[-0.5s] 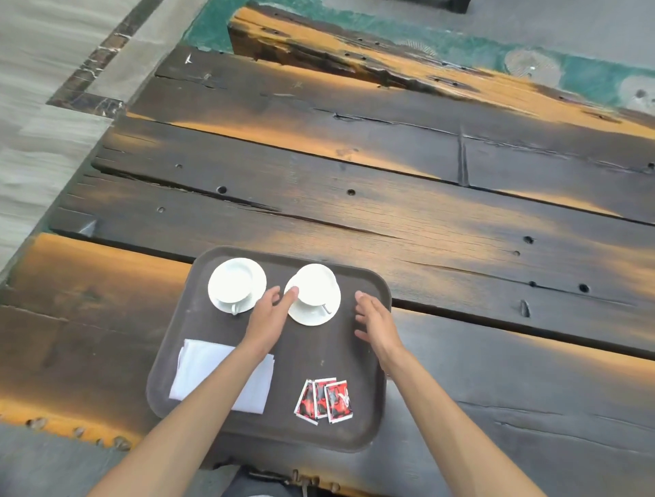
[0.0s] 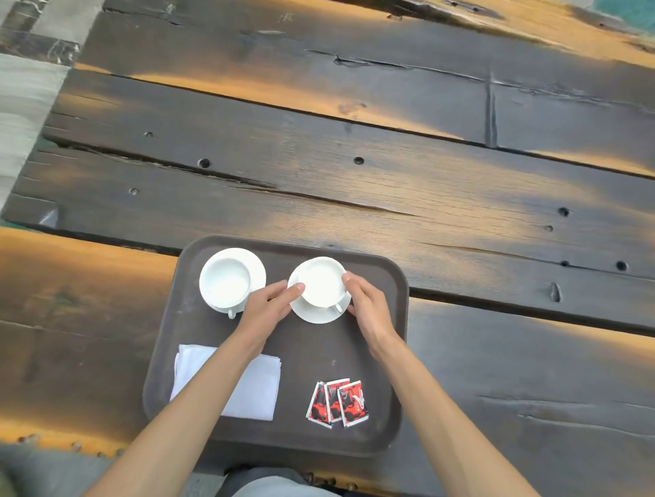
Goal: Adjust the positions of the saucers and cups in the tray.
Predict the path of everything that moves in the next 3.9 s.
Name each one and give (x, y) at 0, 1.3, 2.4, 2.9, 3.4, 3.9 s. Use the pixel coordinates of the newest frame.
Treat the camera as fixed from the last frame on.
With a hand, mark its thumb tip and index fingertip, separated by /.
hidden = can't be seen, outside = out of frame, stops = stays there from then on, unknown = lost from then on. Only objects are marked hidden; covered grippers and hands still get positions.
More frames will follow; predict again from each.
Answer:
white cup: (322, 283) (350, 288) stops
white saucer: (319, 294) (345, 299) (343, 295) stops
white cup: (225, 283) (225, 283) (225, 283) (220, 282) (238, 277) (240, 275)
white saucer: (233, 280) (233, 280) (233, 280) (225, 278) (243, 276) (248, 277)
left hand: (303, 286)/(307, 292) (328, 280)/(333, 274) (239, 234)/(245, 212) (203, 274)/(201, 259) (219, 268)/(216, 259) (223, 267)/(227, 260)
right hand: (344, 276)/(335, 276) (372, 294)/(367, 288) (349, 254)/(349, 238) (243, 268)/(263, 253) (260, 270)/(273, 260) (265, 268)/(270, 264)

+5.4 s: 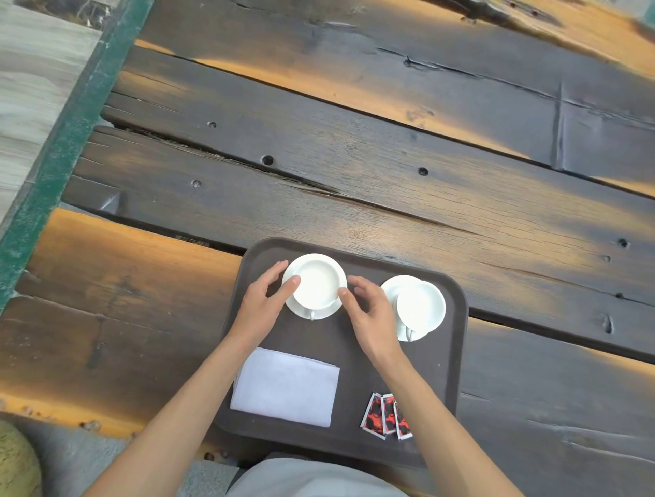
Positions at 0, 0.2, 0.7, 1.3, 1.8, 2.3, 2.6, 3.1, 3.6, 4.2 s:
left hand: (298, 278)/(289, 258) (316, 309)/(286, 258) (323, 310)/(299, 270) (323, 309)/(301, 269) (322, 311)/(297, 267) (265, 390)/(258, 349) (273, 393)/(258, 348) (282, 393)/(266, 349) (378, 417)/(366, 388) (379, 428)/(374, 401)
right hand: (343, 288)/(346, 278) (411, 304)/(440, 282) (400, 323)/(445, 305) (402, 331)/(441, 310) (400, 333)/(445, 312) (317, 406)/(323, 366) (303, 400)/(315, 361) (313, 412)/(329, 367) (403, 423)/(410, 390) (399, 431)/(401, 401)

